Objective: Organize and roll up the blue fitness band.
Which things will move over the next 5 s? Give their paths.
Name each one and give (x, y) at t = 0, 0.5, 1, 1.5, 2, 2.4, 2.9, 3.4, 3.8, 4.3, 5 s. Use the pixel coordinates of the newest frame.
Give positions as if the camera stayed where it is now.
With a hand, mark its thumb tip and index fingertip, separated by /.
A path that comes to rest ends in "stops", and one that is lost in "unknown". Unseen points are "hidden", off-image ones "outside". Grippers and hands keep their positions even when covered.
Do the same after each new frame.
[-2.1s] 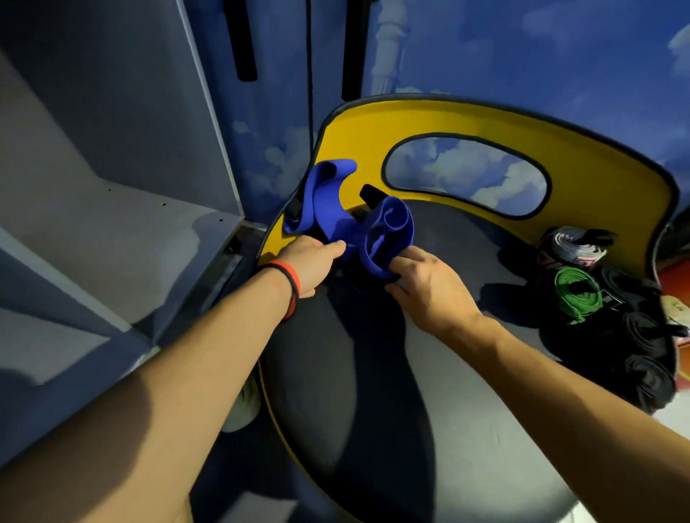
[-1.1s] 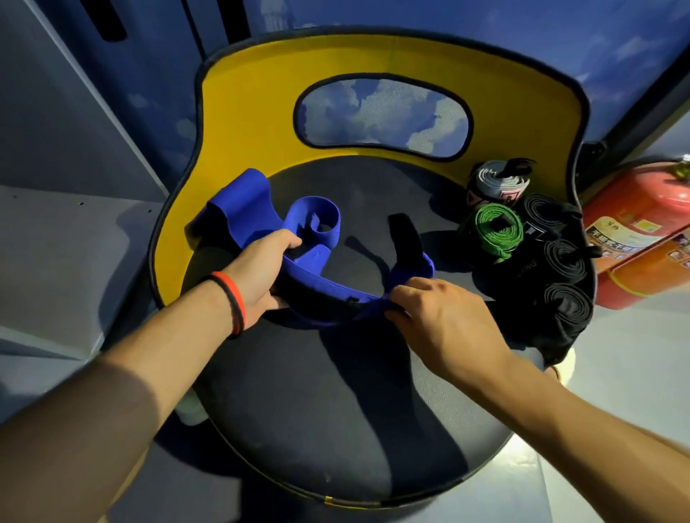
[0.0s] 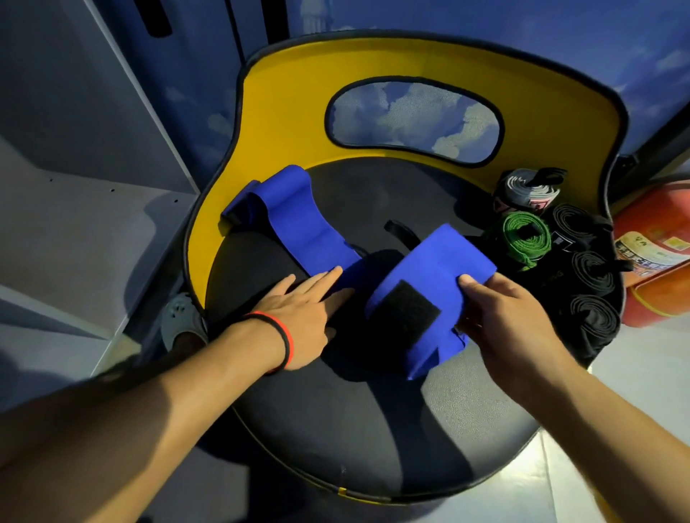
blue fitness band with black velcro tab: (429, 297) (416, 316) (396, 332) (408, 344) (381, 317) (399, 323) (425, 282) (411, 289) (410, 290) (412, 280) (413, 272)
blue fitness band with black velcro tab: (295, 221) (295, 221) (295, 221) (295, 221) (295, 221) (295, 221) (295, 221) (295, 221) (295, 221) (328, 216) (318, 216)
left hand: (329, 326)/(346, 288) (358, 253)/(361, 262) (375, 261)/(380, 255) (365, 279)/(389, 267) (287, 244)/(332, 188) (339, 211)/(354, 201) (375, 136)/(420, 152) (388, 201)/(392, 150) (384, 199)/(389, 155) (300, 195)/(301, 185) (290, 185)/(287, 182)
right hand: (459, 278)/(450, 277) (439, 285)/(427, 275) (424, 340)/(399, 334) (424, 303)/(416, 273) (431, 352)/(403, 299) (419, 365)/(397, 317) (430, 324)/(453, 324) (420, 323)/(434, 310) (413, 325)/(433, 309) (395, 335)/(379, 278) (379, 316)/(384, 278)

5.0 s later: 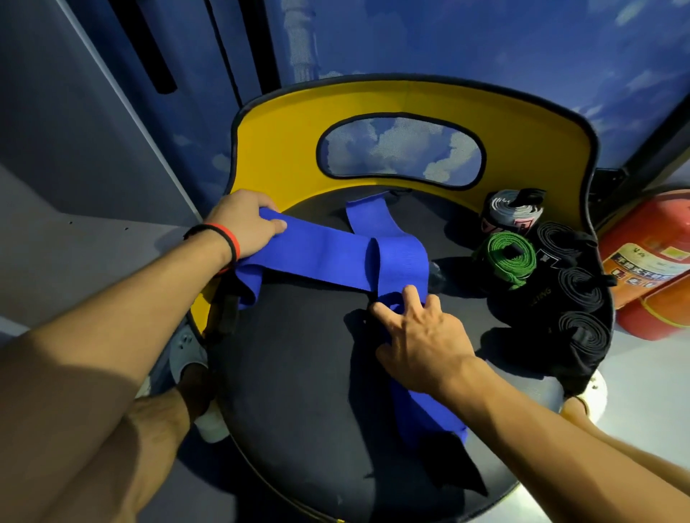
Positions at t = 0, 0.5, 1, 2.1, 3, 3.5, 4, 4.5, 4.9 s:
blue fitness band with black velcro tab: (403, 297) (402, 291) (414, 297) (381, 284) stops
blue fitness band with black velcro tab: (302, 250) (296, 258) (291, 265) (278, 273) (306, 270) (329, 275) (352, 254) (349, 285) (308, 263)
left hand: (283, 219)/(281, 216) (276, 236)/(271, 233) (255, 236)/(241, 234) (282, 249)/(272, 231) (307, 248)/(310, 224) (310, 250)/(299, 215) (339, 256)/(320, 228) (334, 288)/(310, 276) (390, 308)/(380, 261)
right hand: (373, 341)/(376, 302) (392, 311)/(384, 265) (438, 300)/(436, 250) (369, 320)/(382, 273) (340, 313)/(345, 345) (420, 325)/(396, 302) (379, 312)/(382, 331) (430, 292)/(440, 255) (387, 270)/(386, 265)

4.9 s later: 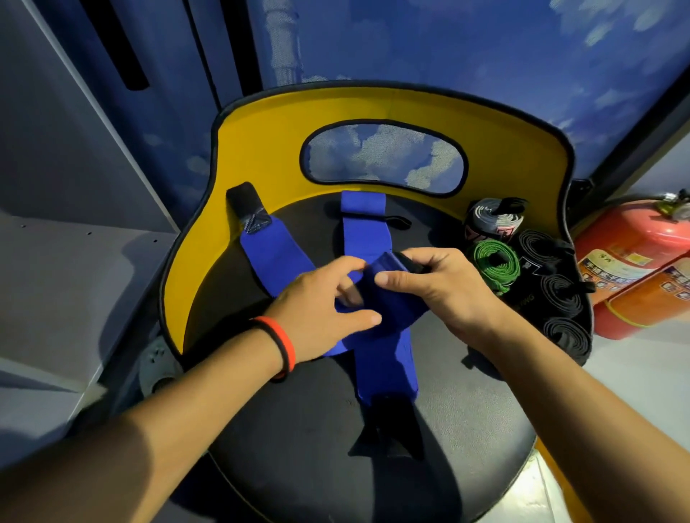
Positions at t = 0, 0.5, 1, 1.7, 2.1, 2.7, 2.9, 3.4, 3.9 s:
blue fitness band with black velcro tab: (383, 350) (383, 350) (372, 301) (368, 291) (352, 310) (361, 305) (367, 310) (368, 310) (379, 315)
blue fitness band with black velcro tab: (302, 275) (313, 308) (294, 278) (296, 275) (317, 293) (338, 278) (344, 279) (343, 281) (349, 284)
left hand: (381, 318)/(370, 269) (336, 251)/(316, 246) (317, 217)/(308, 221) (307, 215)/(301, 215) (339, 238)/(337, 231) (360, 224)/(363, 213) (364, 216)/(362, 206) (368, 228)/(361, 207) (375, 219)/(368, 206)
right hand: (378, 279)/(377, 274) (366, 243)/(369, 259) (350, 217)/(349, 186) (354, 196)/(359, 182) (376, 199)/(376, 198) (392, 223)/(372, 221) (407, 220)/(381, 247) (368, 252)/(370, 243) (383, 248)/(383, 256)

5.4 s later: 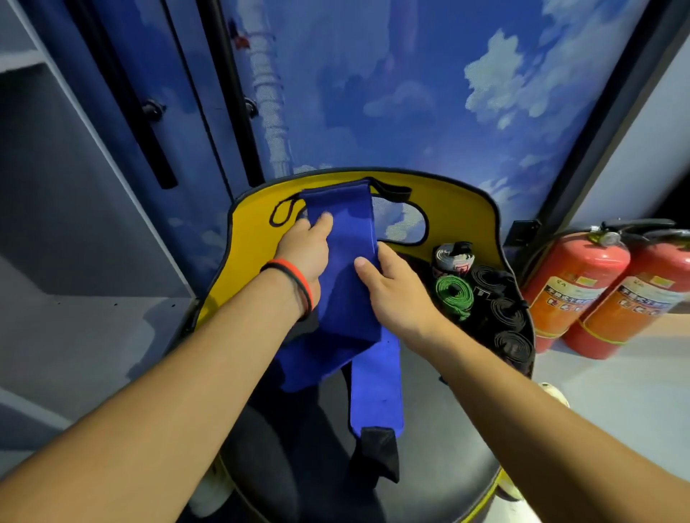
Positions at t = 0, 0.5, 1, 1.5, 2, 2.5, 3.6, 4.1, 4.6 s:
blue fitness band with black velcro tab: (375, 361) (374, 367) (371, 377) (377, 402) (382, 417) hidden hidden hidden hidden
blue fitness band with black velcro tab: (340, 297) (345, 325) (338, 347) (344, 364) (346, 366) (347, 372) (345, 369) (348, 376) (347, 377)
left hand: (328, 203)/(330, 215) (357, 273)/(352, 284) (330, 262)/(330, 262) (330, 292)/(332, 295) (324, 349)/(325, 345) (333, 419)/(330, 418) (332, 433)/(339, 428) (333, 443)/(335, 444) (338, 452)/(341, 459)
right hand: (356, 255)/(347, 253) (389, 252)/(374, 246) (366, 270)/(363, 284) (364, 328)/(361, 328) (367, 345)/(364, 351) (380, 402)/(385, 413) outside/(381, 449) (424, 483)/(400, 457) (388, 465)/(399, 461)

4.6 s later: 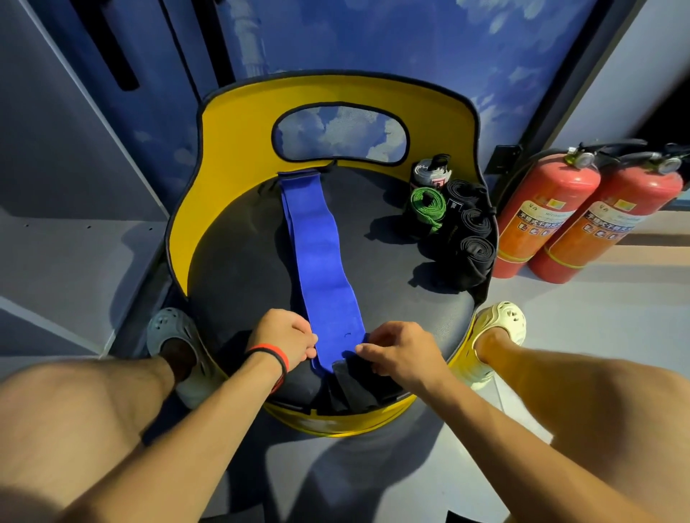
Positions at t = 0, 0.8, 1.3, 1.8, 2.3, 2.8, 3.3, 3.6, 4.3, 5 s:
blue fitness band with black velcro tab: (321, 275) (325, 281) (308, 273) (301, 272) (294, 266) (295, 269) (330, 257) (329, 246) (338, 271) (338, 269)
left hand: (311, 337)/(314, 342) (309, 242)/(349, 235) (303, 241)/(317, 233) (294, 236)/(309, 230) (280, 251)/(283, 244) (312, 241)/(296, 244) (326, 236)/(310, 249) (311, 288)/(304, 282) (321, 349)/(327, 352) (325, 358)/(324, 350)
right hand: (356, 346)/(367, 345) (348, 348)/(372, 339) (348, 334)/(361, 318) (346, 327)/(348, 316) (363, 245)/(356, 240) (333, 178)/(323, 174) (326, 196)/(323, 188) (363, 278)/(367, 278) (367, 346)/(363, 345) (357, 366)/(352, 349)

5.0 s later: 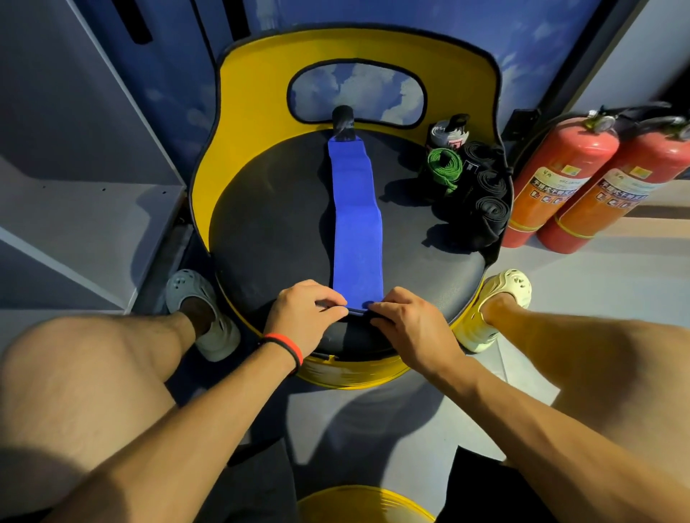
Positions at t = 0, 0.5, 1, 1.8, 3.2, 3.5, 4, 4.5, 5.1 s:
blue fitness band with black velcro tab: (357, 224) (357, 221) (357, 219) (358, 228) (358, 238) (358, 235) (357, 233) (350, 244) (351, 236)
left hand: (344, 306)/(343, 300) (341, 298)/(343, 297) (340, 288)/(337, 291) (344, 307)/(339, 300) (343, 288)/(335, 297) (344, 280)/(330, 293) (351, 298)/(341, 274) (346, 286)/(333, 285) (339, 253)/(336, 256)
right hand: (374, 315)/(368, 300) (378, 302)/(372, 295) (372, 311)/(374, 295) (373, 303)/(376, 296) (374, 292)/(384, 291) (374, 309)/(378, 291) (377, 293)/(376, 272) (375, 283)/(385, 288) (374, 302)/(368, 275)

